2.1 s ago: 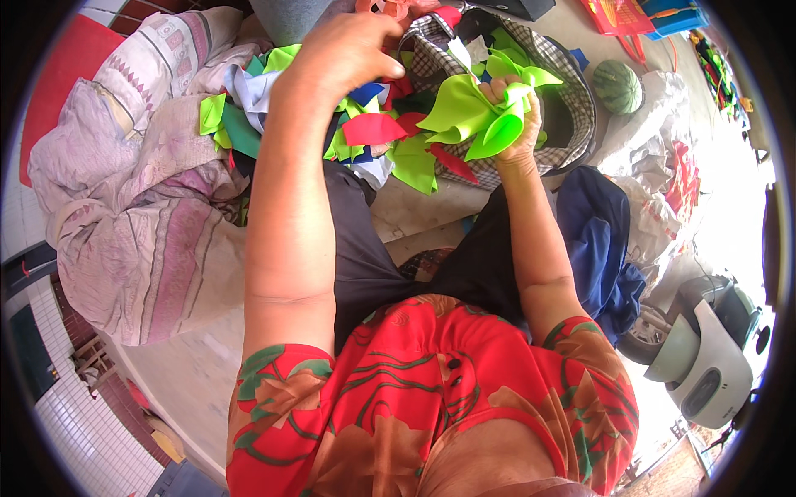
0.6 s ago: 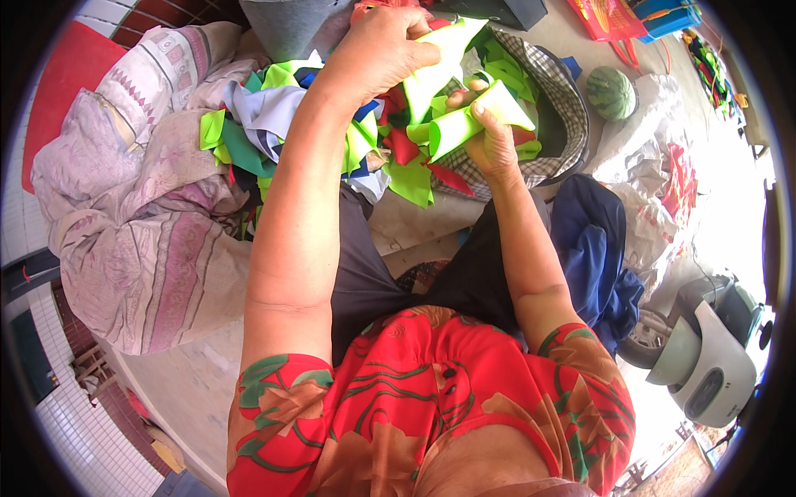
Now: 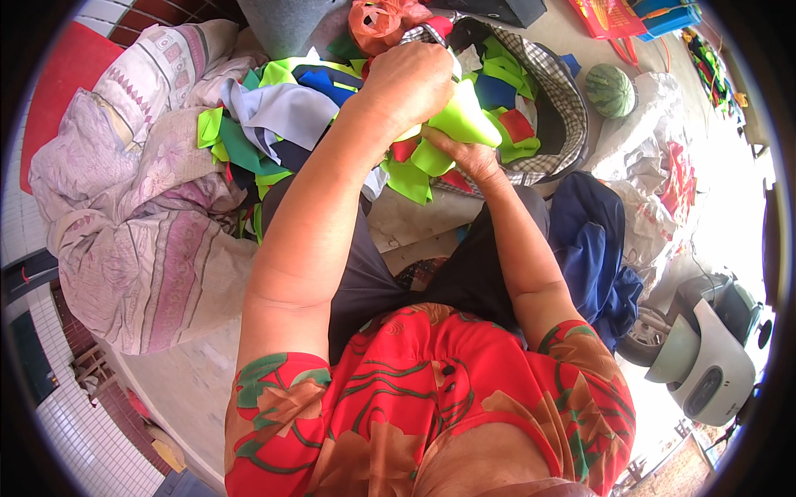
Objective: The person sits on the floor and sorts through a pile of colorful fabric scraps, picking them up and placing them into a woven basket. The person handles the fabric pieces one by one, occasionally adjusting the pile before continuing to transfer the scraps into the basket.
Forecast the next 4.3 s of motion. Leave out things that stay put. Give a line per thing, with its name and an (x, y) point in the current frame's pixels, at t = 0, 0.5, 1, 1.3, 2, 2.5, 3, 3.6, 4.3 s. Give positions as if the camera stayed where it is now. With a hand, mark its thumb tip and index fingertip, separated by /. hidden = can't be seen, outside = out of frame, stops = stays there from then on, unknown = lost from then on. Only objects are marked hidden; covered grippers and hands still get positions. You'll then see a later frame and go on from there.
bunch of neon green fabric scraps: (460, 121) (483, 96) (472, 56) (463, 68) (451, 101) (471, 105) (444, 67) (449, 82) (476, 134)
left hand: (446, 86)/(436, 77) (478, 133)/(464, 108) (468, 35)/(461, 36) (442, 21)/(451, 16) (403, 46)/(429, 15) (453, 87)/(461, 83) (417, 43)/(412, 32) (403, 52)/(400, 39) (465, 114)/(460, 97)
right hand: (431, 136)/(423, 121) (431, 132)/(430, 111) (439, 114)/(442, 103) (487, 91)/(478, 85) (487, 97)/(491, 68) (484, 105)/(487, 66) (503, 98)/(496, 72) (503, 108)/(514, 77) (499, 116)/(516, 78)

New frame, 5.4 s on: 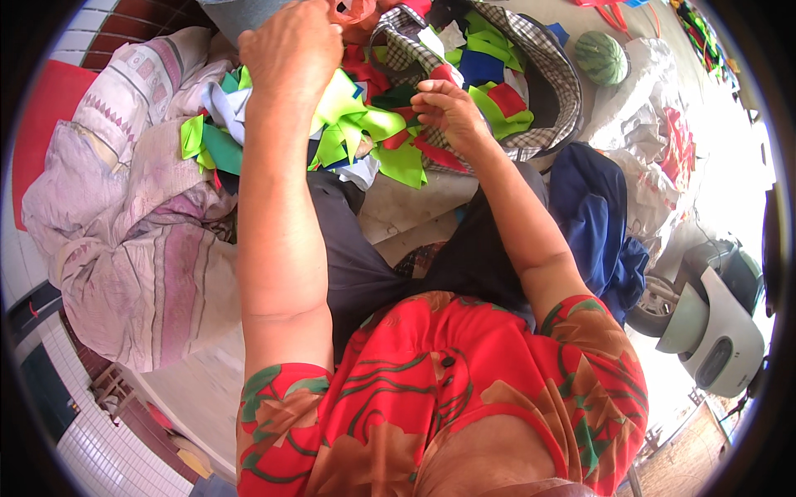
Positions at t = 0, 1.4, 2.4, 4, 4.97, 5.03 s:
bunch of neon green fabric scraps: (342, 114) (349, 74) stops
blue fabric scrap: (481, 68) (481, 68) hidden hidden (503, 81) (499, 83)
left hand: (334, 26)/(319, 6) (434, 163)/(441, 121) (471, 148)/(479, 112) (731, 181)/(660, 121) (501, 76)/(466, 49) (500, 73)/(467, 49)
right hand: (428, 93)/(424, 87) (487, 78)/(485, 32) (491, 112)/(493, 91) (533, 114)/(547, 91) (527, 83)/(527, 59) (523, 84)/(525, 60)

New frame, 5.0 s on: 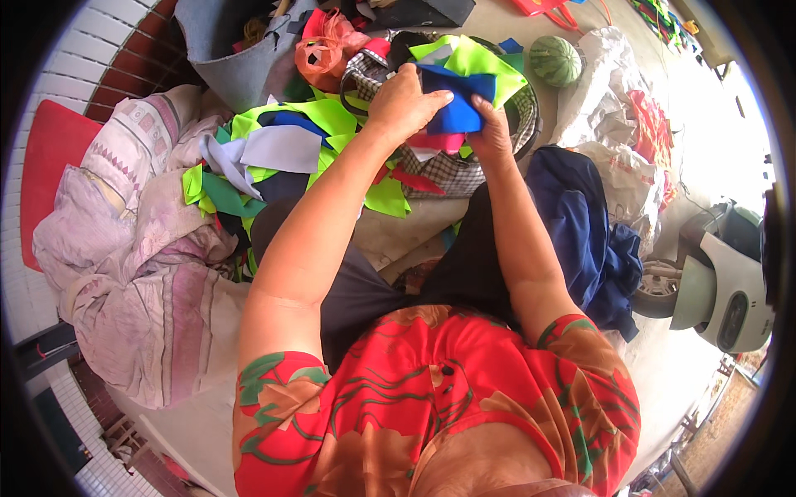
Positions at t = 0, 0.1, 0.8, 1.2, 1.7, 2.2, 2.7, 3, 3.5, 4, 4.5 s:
blue fabric scrap: (458, 102) (455, 104) (411, 61) (406, 68) (398, 67) (402, 76) (432, 90) (432, 74) (422, 57) (360, 33) hidden
large neon green fabric scrap: (479, 65) (479, 67) (485, 87) (481, 98) (480, 97) (476, 88) (474, 85) (470, 94) (449, 96) (398, 86) (348, 71)
white fabric scrap with red edge: (427, 149) (427, 150) (433, 137) (437, 136) (423, 134) stops
left hand: (447, 96)/(417, 78) (447, 93)/(418, 79) (424, 39)/(415, 39) (408, 40)/(396, 29) (395, 36)/(390, 27) (401, 53)/(394, 41) (445, 68)/(447, 68) (456, 76)/(451, 82) (442, 73)/(438, 71) (367, 46)/(363, 36) (305, 29)/(313, 9)
right hand: (475, 97)/(474, 76) (471, 99)/(471, 77) (495, 84)/(485, 79) (491, 89)/(489, 84) (501, 85)/(485, 82) (506, 82)/(488, 72) (510, 82)/(480, 64) (502, 91)/(477, 75) (485, 107)/(469, 84) (426, 136)/(423, 133) (470, 106)/(471, 101)

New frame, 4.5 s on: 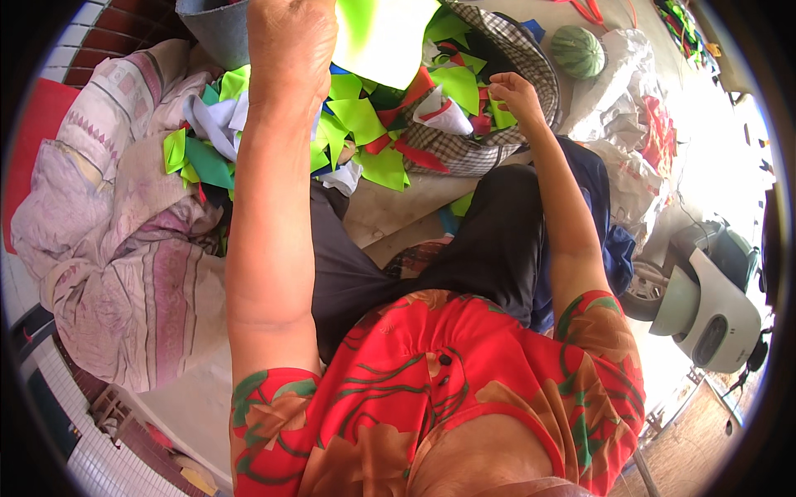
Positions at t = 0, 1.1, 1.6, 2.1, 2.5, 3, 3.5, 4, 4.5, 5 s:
blue fabric scrap: hidden outside outside outside outside (537, 131) (544, 161) (518, 167) stops
large neon green fabric scrap: (379, 35) (412, 11) (427, 23) (428, 26) (443, 43) (514, 183) (546, 192) (529, 195) stops
white fabric scrap with red edge: (444, 114) (492, 120) (520, 148) (523, 154) (580, 178) (559, 174) (542, 172) (527, 170) stops
left hand: outside outside outside outside (421, 16)/outside (526, 156)/(540, 135) (548, 179)/(556, 162) unknown
right hand: (490, 86)/(491, 80) (506, 131)/(512, 128) (522, 169)/(531, 164) (527, 165)/(532, 161) (573, 166)/(563, 154) (506, 208)/(492, 172) (538, 190)/(532, 176) (526, 194)/(527, 185) stops

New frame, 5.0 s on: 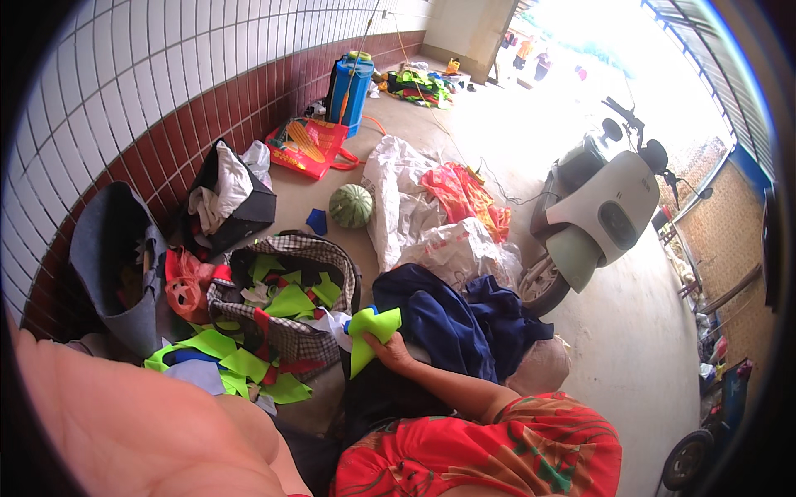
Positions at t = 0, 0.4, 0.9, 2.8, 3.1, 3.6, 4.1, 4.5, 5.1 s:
blue fabric scrap: (350, 324) (352, 326) (347, 321) (290, 303) (286, 292) (267, 295) (278, 297) (287, 299) (301, 303)
large neon green fabric scrap: (371, 333) (373, 334) (368, 330) (319, 321) (315, 315) (308, 305) (290, 291) (285, 290) (344, 277)
white fabric scrap with red edge: (333, 326) (332, 326) (330, 323) hidden hidden hidden (343, 289) (306, 287) (311, 334)
right hand: (365, 336)/(364, 330) (367, 338)/(366, 331) (363, 333)/(361, 327) (312, 330)/(305, 321) (312, 324)/(307, 311) (322, 307)/(318, 293) (356, 272)/(351, 264) (289, 330)/(296, 282) (355, 271)/(340, 268)

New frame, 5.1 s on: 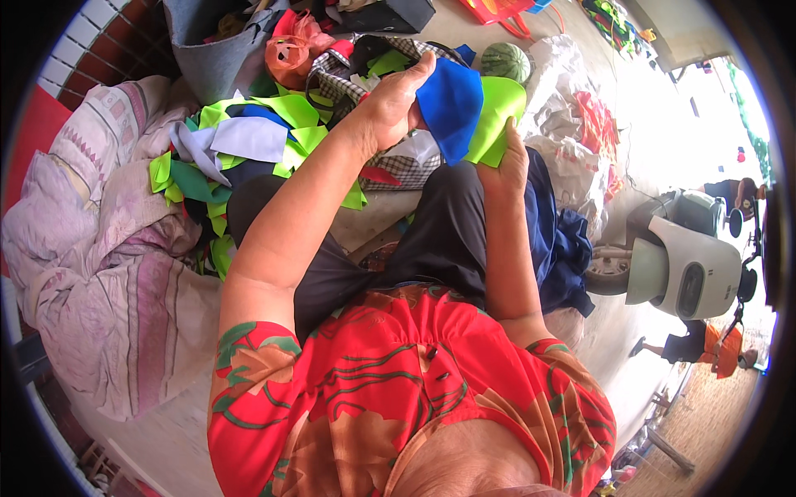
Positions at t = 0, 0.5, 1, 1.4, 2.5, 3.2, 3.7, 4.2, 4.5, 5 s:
blue fabric scrap: (450, 106) (445, 89) (441, 115) (408, 76) (398, 106) (370, 64) (366, 79) (348, 67) (345, 64) (355, 67)
large neon green fabric scrap: (496, 116) (500, 135) (484, 88) (430, 69) (375, 74) (394, 92) (335, 69) (312, 69) (310, 69) (317, 71)
white fabric scrap with red edge: (423, 147) (448, 142) (452, 119) (456, 95) (437, 72) (397, 80) (339, 35) (308, 32) stops
bunch of neon green and red fabric scraps: hidden hidden hidden hidden hidden hidden (400, 111) (400, 111) (400, 117) (458, 74)
left hand: (429, 53)/(459, 75) (441, 62)/(448, 87) (437, 59)/(463, 80) (440, 83)/(446, 82) (384, 40)/(389, 37) (407, 68)/(401, 62) (318, 30)/(312, 20) (282, 27)/(276, 20) (277, 28)/(271, 21) (289, 25)/(284, 18)
right hand: (512, 118)/(497, 104) (529, 131)/(512, 113) (472, 109)/(475, 93) (412, 149)/(413, 115) (496, 105)/(491, 92) (389, 121)/(430, 62) (447, 94)/(448, 86) (412, 135)/(402, 103) (418, 124)/(410, 118) (465, 78)/(459, 77)

